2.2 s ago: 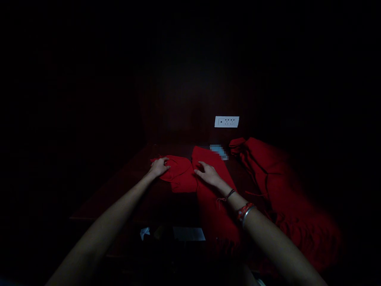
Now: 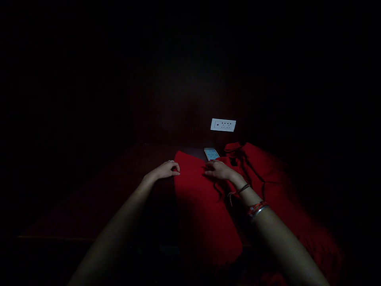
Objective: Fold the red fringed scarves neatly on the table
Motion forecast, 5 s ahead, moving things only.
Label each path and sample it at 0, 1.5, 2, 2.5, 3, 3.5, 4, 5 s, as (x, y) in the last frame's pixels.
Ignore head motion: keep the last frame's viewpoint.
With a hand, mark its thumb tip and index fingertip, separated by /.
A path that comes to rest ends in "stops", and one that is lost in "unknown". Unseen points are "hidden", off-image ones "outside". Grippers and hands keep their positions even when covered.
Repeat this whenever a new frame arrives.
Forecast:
red fringed scarf: (204, 199) (200, 202) (200, 202) (198, 203) stops
left hand: (180, 174)/(180, 173) (173, 167)/(173, 169) (192, 183)/(191, 172) (185, 196)/(191, 172) (180, 203)/(185, 174) (178, 207)/(186, 176) (178, 192)/(179, 169) (161, 168)/(159, 164)
right hand: (206, 175)/(205, 169) (216, 200)/(212, 199) (220, 195)/(216, 193) (210, 188)/(206, 179) (195, 190)/(201, 172) (194, 197)/(199, 178) (196, 203)/(202, 179) (177, 174)/(180, 172)

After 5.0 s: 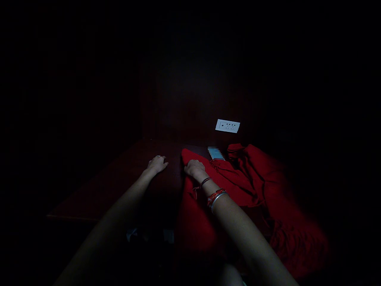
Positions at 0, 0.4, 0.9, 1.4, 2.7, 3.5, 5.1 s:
red fringed scarf: (202, 199) (202, 198) (225, 196) (248, 193) (187, 185) (190, 184) (187, 182)
left hand: (168, 163)/(166, 159) (165, 159)/(165, 157) (199, 172)/(198, 168) (227, 177)/(228, 168) (193, 189)/(189, 175) (191, 167)/(190, 169) (186, 167)/(179, 153)
right hand: (185, 169)/(187, 167) (194, 160)/(193, 160) unknown

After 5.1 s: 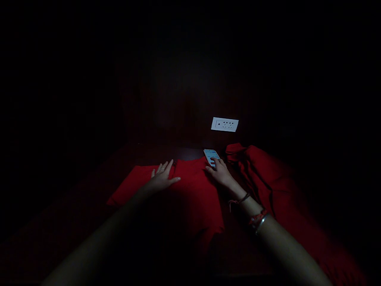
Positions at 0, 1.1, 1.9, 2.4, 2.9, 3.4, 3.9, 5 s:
red fringed scarf: (179, 197) (182, 209) (198, 203) (203, 207) (205, 204) (203, 203) (203, 205) (204, 208)
left hand: (178, 178)/(169, 160) (127, 166)/(130, 163) (172, 186)/(172, 170) (182, 164)/(179, 154) (176, 157)/(175, 152) (178, 155)/(177, 152) (175, 160)/(170, 152) (174, 163)/(171, 157)
right hand: (204, 169)/(208, 161) (175, 185)/(178, 166) unknown

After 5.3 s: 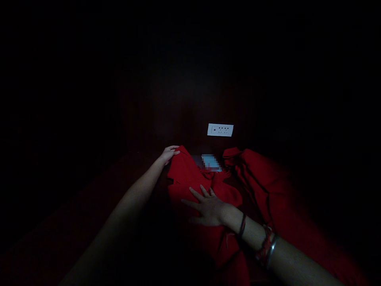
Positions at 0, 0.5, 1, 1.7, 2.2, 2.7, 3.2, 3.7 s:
red fringed scarf: (204, 208) (201, 207) (192, 200) (193, 202) (192, 201) (193, 199) (196, 202) (200, 204)
left hand: (179, 154)/(180, 150) (173, 170)/(167, 165) (171, 177)/(169, 171) (171, 181)/(169, 174) (170, 178)/(169, 168) (170, 176)/(167, 169) (167, 171)/(164, 168) (170, 163)/(167, 159)

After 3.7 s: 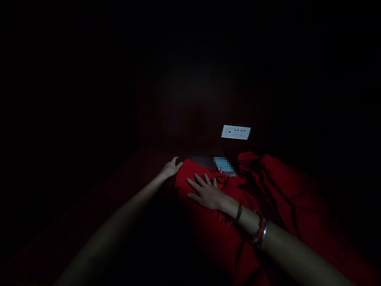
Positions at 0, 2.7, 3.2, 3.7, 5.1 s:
red fringed scarf: (213, 211) (206, 202) (204, 201) (203, 200) (210, 214)
left hand: (183, 164)/(179, 159) (178, 178)/(182, 176) (179, 178)/(182, 178) (178, 181)/(179, 177) (181, 187)/(181, 178)
right hand: (187, 195)/(187, 180) (192, 157)/(193, 159) (191, 155)/(190, 155) (192, 152)/(189, 151) (189, 188)/(191, 176)

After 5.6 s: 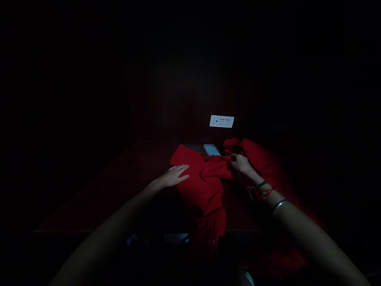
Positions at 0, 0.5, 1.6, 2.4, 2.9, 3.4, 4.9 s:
red fringed scarf: (199, 188) (201, 189) (202, 185) (203, 187) (204, 187) (198, 185) (179, 188)
left hand: (189, 177)/(190, 167) (183, 167)/(187, 160) (185, 171)/(186, 160) (192, 202)/(199, 187) (194, 204)/(201, 198) (192, 187)/(196, 174) (178, 195)/(172, 177)
right hand: (231, 163)/(228, 159) (230, 157)/(226, 151) (204, 187)/(198, 175) (213, 185)/(208, 184) (217, 183)/(214, 182) (226, 158)/(221, 155) (196, 183)/(196, 176)

